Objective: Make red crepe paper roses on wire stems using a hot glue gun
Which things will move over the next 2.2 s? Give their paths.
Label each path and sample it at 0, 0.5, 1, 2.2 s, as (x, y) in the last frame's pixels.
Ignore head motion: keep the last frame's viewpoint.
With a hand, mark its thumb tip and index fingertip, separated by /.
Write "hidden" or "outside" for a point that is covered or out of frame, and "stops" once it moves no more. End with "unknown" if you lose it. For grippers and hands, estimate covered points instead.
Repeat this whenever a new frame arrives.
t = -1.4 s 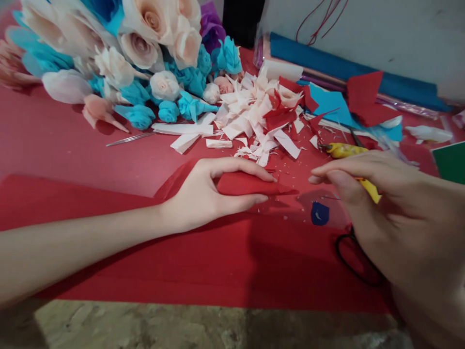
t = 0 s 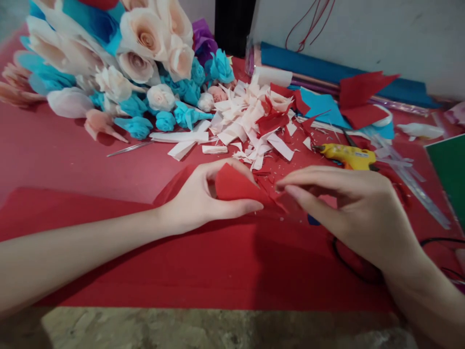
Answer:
right hand: (292, 189)/(283, 188) (285, 206)/(279, 211) (287, 200)/(283, 206) (370, 170)/(370, 169)

